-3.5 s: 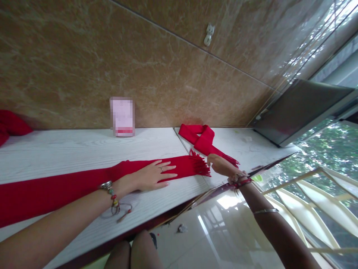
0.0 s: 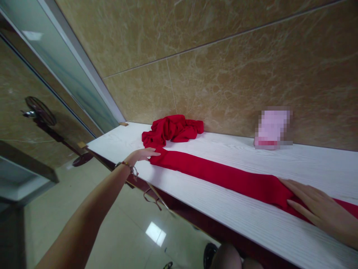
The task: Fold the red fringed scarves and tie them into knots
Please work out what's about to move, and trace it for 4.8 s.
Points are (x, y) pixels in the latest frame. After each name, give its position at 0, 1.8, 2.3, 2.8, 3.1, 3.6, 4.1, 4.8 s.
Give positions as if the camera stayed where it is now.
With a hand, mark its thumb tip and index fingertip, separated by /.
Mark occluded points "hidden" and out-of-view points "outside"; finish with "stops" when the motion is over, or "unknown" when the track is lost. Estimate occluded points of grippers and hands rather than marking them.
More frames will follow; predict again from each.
long red fringed scarf: hidden (238, 181) (237, 180) (234, 183) (233, 182) (229, 180) (223, 176) (226, 178)

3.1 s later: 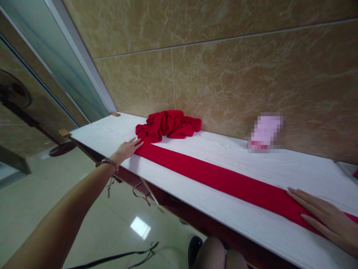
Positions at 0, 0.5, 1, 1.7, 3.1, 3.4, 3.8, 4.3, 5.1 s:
long red fringed scarf: (225, 180) (223, 178) (219, 175) (222, 177) (225, 177) (226, 178) (225, 178) (222, 177) (220, 176)
left hand: (133, 147)/(144, 144) (155, 151)/(169, 152) (154, 150)/(168, 150) (140, 153)/(156, 150) (130, 151)/(142, 150) (128, 153)/(142, 153) (152, 156)/(159, 150) (166, 160)/(172, 153) (201, 164)/(204, 155)
right hand: (302, 215)/(286, 193) (298, 215)/(282, 194) (299, 217)/(280, 195) (283, 210)/(269, 187) (181, 164)/(172, 161) (183, 170)/(172, 167) (174, 175)/(170, 166) (182, 171)/(183, 159) (310, 218)/(303, 199)

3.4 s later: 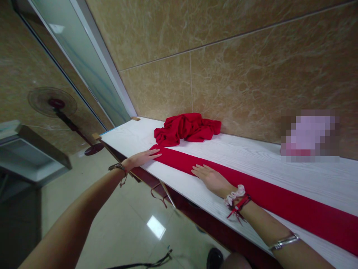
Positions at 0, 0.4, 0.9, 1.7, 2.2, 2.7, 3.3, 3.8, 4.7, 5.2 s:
long red fringed scarf: (255, 189) (253, 189) (248, 187) (247, 186) (253, 188) (257, 189) (256, 188) (260, 191) (254, 189) (249, 187)
left hand: (148, 156)/(160, 156) (170, 160)/(177, 154) (184, 164)/(189, 157) (223, 171)/(226, 160) (244, 185)/(252, 184) (271, 191)/(274, 186) (340, 239)/outside (343, 225)/outside (326, 240)/outside outside
right hand: (203, 176)/(190, 172) (193, 181)/(188, 171) (202, 177)/(202, 164) outside outside outside outside outside outside unknown

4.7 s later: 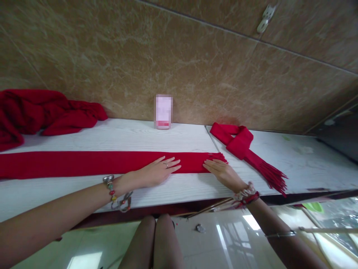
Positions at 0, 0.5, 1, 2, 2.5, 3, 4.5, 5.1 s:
left hand: (167, 174)/(180, 169) (184, 169)/(190, 162) (184, 170)/(191, 163) (184, 169)/(191, 163) (184, 169)/(191, 163) (181, 171)/(187, 162) (178, 173)/(184, 165) (139, 176)/(150, 168)
right hand: (213, 168)/(201, 166) (230, 166)/(220, 164) (220, 162)/(217, 162) (225, 165)/(220, 165) (233, 169)/(230, 174) (196, 166)/(191, 156) (201, 163)/(196, 155) (204, 161)/(198, 154)

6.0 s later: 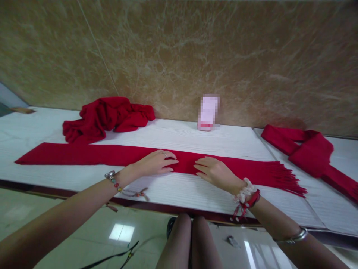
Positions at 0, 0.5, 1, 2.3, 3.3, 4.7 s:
left hand: (174, 169)/(178, 164) (162, 162)/(174, 163) (159, 165)/(168, 166) (169, 174)/(179, 165) (124, 153)/(131, 147) (146, 176)/(152, 170)
right hand: (197, 172)/(193, 168) (201, 169)/(196, 168) (206, 172)/(196, 169) (203, 170)/(199, 158) (179, 168)/(174, 157) (168, 174)/(166, 176)

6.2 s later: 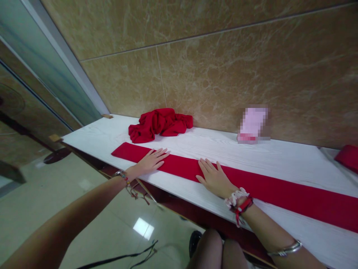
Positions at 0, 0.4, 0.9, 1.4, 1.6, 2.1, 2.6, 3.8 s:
left hand: (163, 162)/(170, 155) (144, 155)/(149, 148) (137, 152)/(142, 146) (155, 166)/(162, 157) (155, 167)/(163, 158) (151, 162)/(161, 159) (147, 159)/(153, 152) (133, 148)/(135, 145)
right hand: (197, 176)/(197, 163) (171, 171)/(170, 159) (175, 174)/(174, 161) (168, 168)/(167, 168) (170, 167)/(167, 167) (168, 165)/(166, 166) (164, 175)/(162, 164) (194, 175)/(196, 162)

